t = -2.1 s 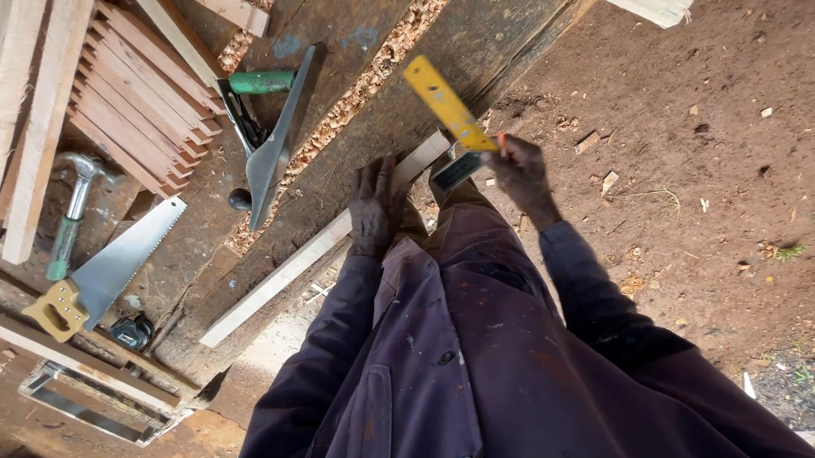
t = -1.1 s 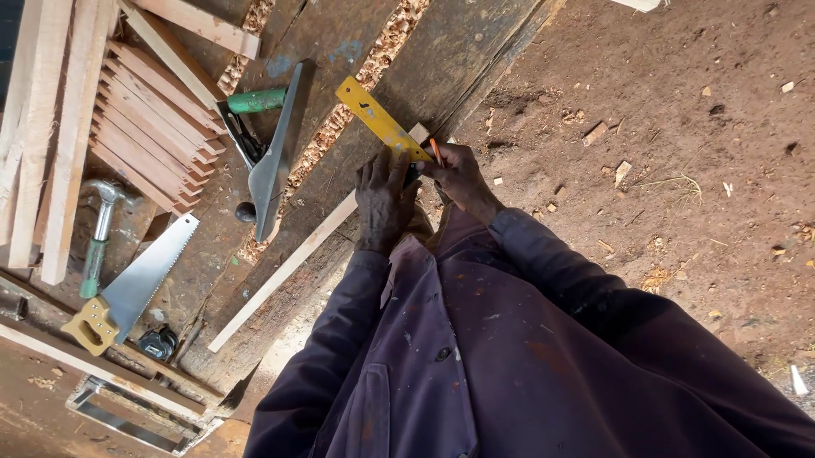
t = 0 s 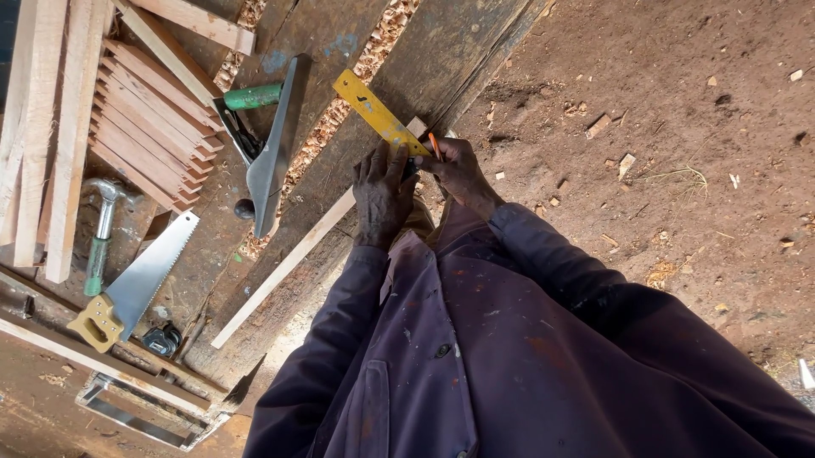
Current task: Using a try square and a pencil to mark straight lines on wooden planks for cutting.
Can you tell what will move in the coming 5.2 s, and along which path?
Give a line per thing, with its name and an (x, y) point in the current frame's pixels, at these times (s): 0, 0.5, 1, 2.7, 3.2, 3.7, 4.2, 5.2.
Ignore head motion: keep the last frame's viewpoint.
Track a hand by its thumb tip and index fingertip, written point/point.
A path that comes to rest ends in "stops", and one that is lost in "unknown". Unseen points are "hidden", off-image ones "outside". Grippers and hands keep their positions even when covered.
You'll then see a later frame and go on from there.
yellow try square with black handle: (387, 125) (385, 124) (380, 124) (393, 122) (398, 111) (404, 95) (456, 127) (464, 107)
orange pencil: (436, 148) (468, 127) (494, 94) (435, 134) (442, 134) (452, 133) (486, 170) (495, 147)
long thin wooden strip: (318, 232) (311, 234) (299, 233) (305, 247) (302, 245) (253, 290) outside (310, 248)
left hand: (418, 175)/(404, 146) (416, 169)/(404, 146) (406, 167)/(398, 145) (375, 196)/(358, 172) (262, 258)/(293, 265) (238, 298)/(263, 301) outside (340, 236)/(313, 227)
right hand: (413, 163)/(415, 156) (454, 133)/(447, 139) (482, 88)/(457, 103) (420, 153)/(422, 144) unknown

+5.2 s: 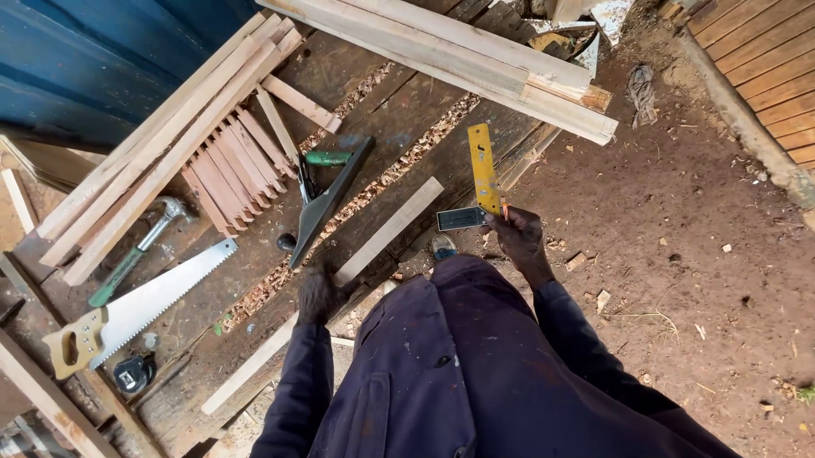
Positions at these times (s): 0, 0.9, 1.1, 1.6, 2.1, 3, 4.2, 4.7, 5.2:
yellow try square with black handle: (485, 181) (436, 180) (426, 188) (424, 195) (425, 181) (434, 205) stops
orange pencil: (506, 212) (467, 198) (457, 203) (456, 211) (459, 204) (462, 216) (511, 199) (472, 186) (469, 199)
long thin wooden strip: (329, 290) (327, 280) (324, 281) (334, 280) (350, 268) (341, 264) (337, 258) stops
left hand: (359, 282)/(334, 274) (340, 274)/(339, 260) (333, 269)/(336, 254) (373, 256)/(371, 241) (439, 246)/(422, 210) (426, 219)/(424, 184) (419, 207)/(431, 187) stops
right hand: (488, 216)/(487, 222) (455, 207)/(455, 217) (444, 212)/(449, 222) (443, 221)/(447, 230) (444, 214)/(447, 222) (449, 221)/(447, 222) (501, 180)/(486, 199) (462, 183)/(457, 180) (459, 195)/(453, 192)

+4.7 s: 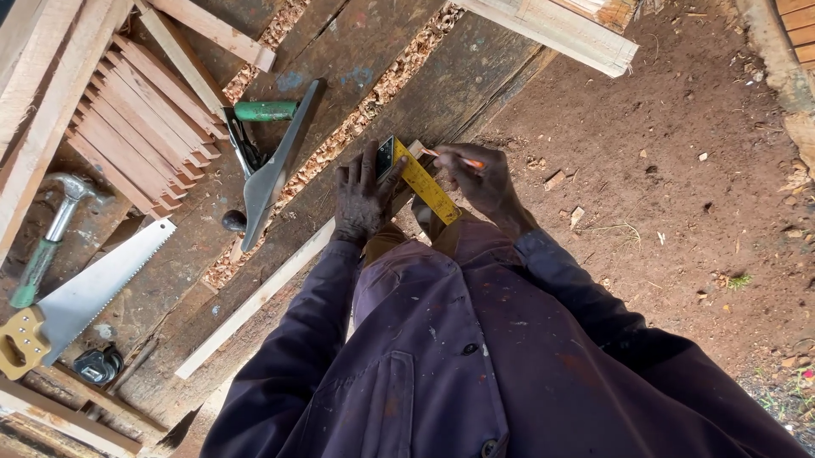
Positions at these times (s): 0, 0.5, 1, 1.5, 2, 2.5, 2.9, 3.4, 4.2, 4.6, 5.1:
yellow try square with black handle: (419, 179) (420, 178) (420, 179) (383, 177) (445, 152) (463, 139) (421, 162) (394, 148) stops
orange pencil: (458, 159) (454, 170) (461, 176) (521, 167) (499, 182) (510, 168) (458, 180) (441, 169) (450, 172) stops
long thin wooden strip: (301, 258) (303, 257) (301, 257) (301, 260) (301, 260) (318, 270) (314, 274) (326, 266) stops
left hand: (393, 183)/(407, 158) (392, 183)/(407, 156) (398, 186)/(406, 156) (360, 199)/(352, 178) (413, 204)/(409, 214) (370, 226)/(353, 212) (379, 226)/(358, 203) (424, 203)/(415, 170) stops
right hand: (447, 158)/(440, 151) (442, 166)/(435, 161) (455, 175)/(448, 170) (499, 151)/(494, 171) (462, 176)/(469, 199) (471, 163)/(484, 186) (431, 202)/(435, 195) (408, 179)/(412, 172) (416, 172)/(420, 169) stops

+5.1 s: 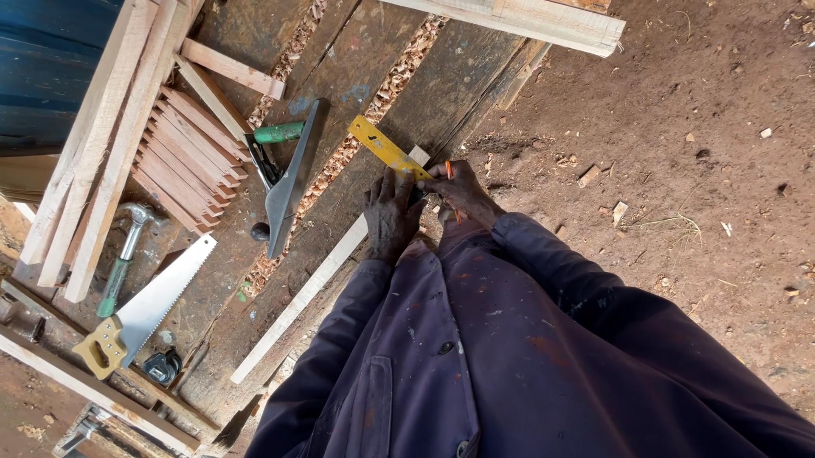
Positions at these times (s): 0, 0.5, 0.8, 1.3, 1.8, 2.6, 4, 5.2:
orange pencil: (448, 170) (449, 171) (481, 185) (459, 157) (444, 162) (441, 166) (435, 166) (433, 163)
left hand: (424, 203)/(412, 172) (425, 203)/(412, 172) (425, 205)/(412, 173) (425, 205)/(411, 174) (425, 204)/(411, 174) (423, 205)/(409, 174) (419, 200)/(387, 178) (419, 197)/(403, 170)
right hand: (415, 176)/(419, 173) (416, 177)/(421, 175) (471, 151)/(457, 173) (438, 150)/(437, 154) (429, 162)/(433, 165) (425, 172)/(433, 179) (415, 182)/(416, 180) (408, 171)/(412, 170)

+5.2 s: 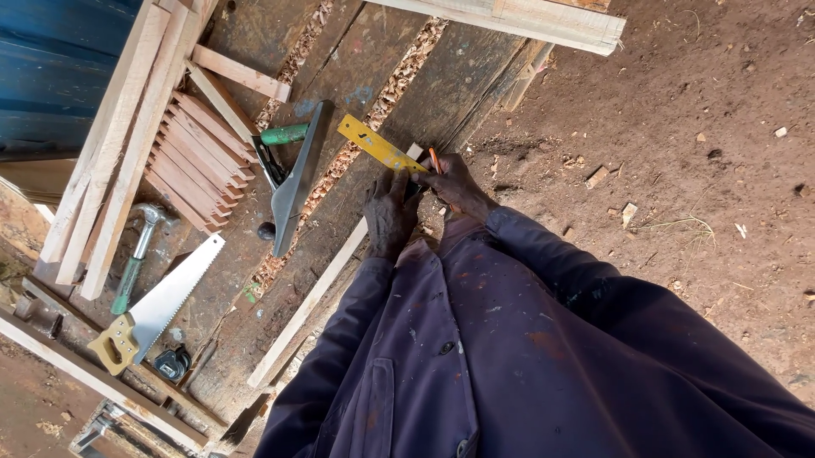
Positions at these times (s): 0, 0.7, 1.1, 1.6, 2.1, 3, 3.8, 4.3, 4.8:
yellow try square with black handle: (390, 153) (389, 154) (389, 153) (389, 154) (388, 155) (387, 155) (415, 160) (404, 161) (398, 151)
orange pencil: (436, 162) (435, 162) (436, 163) (466, 147) (436, 156) (454, 143) (456, 161) (444, 166) (441, 161)
long thin wooden strip: (336, 266) (336, 267) (336, 266) (334, 265) (332, 267) (332, 268) (341, 283) (338, 259) (340, 255)
left hand: (422, 196)/(406, 169) (422, 196)/(407, 169) (421, 196)/(407, 169) (423, 197)/(407, 169) (424, 198)/(406, 169) (421, 200)/(405, 171) (373, 252)/(366, 241) (370, 234)/(361, 217) (429, 199)/(416, 168)
right hand: (411, 170)/(415, 169) (413, 170)/(415, 170) (412, 172)/(416, 171) (478, 117)/(454, 144) (420, 153)/(415, 145) (430, 154)/(436, 166) (446, 177)/(446, 180) (431, 179)/(432, 180) (424, 174)/(428, 175)

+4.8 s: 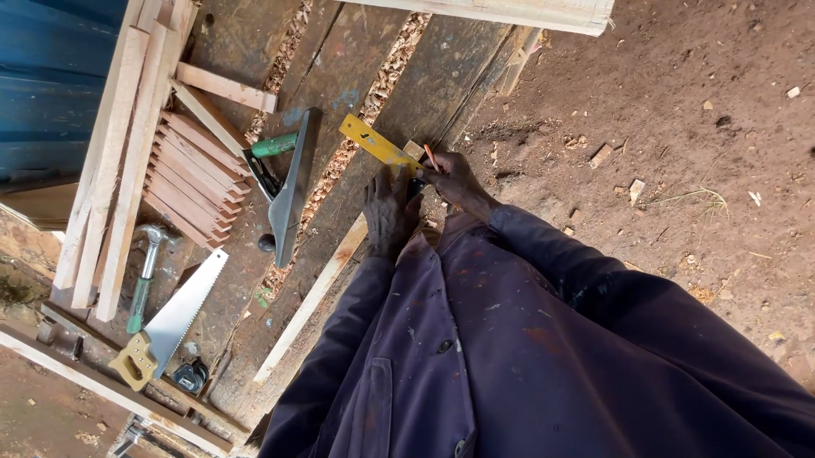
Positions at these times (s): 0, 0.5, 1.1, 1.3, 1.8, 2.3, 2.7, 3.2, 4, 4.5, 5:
orange pencil: (432, 158) (431, 159) (431, 159) (432, 158) (476, 137) (441, 143) (425, 146) (419, 150) (432, 161) (454, 163) (431, 153)
long thin wooden strip: (337, 262) (338, 262) (338, 262) (337, 263) (331, 267) (319, 259) (318, 255) (319, 258) (322, 264) (322, 270) (316, 283)
left hand: (423, 198)/(407, 168) (422, 199)/(406, 168) (422, 199)/(406, 169) (423, 199)/(407, 169) (423, 199)/(405, 170) (420, 188)/(398, 165) (409, 190)/(398, 166) (415, 194)/(400, 171) (419, 196)/(402, 173) (414, 198)/(403, 177) (406, 208)/(384, 186)
right hand: (416, 173)/(420, 174) (417, 172)/(419, 172) (414, 170)/(418, 171) (416, 169)/(418, 170) (463, 133)/(453, 146) (427, 144)/(421, 139) (408, 144)/(404, 143) (401, 149)/(398, 144) (415, 159)/(412, 158) (435, 164)/(446, 173) (417, 166)/(431, 174)

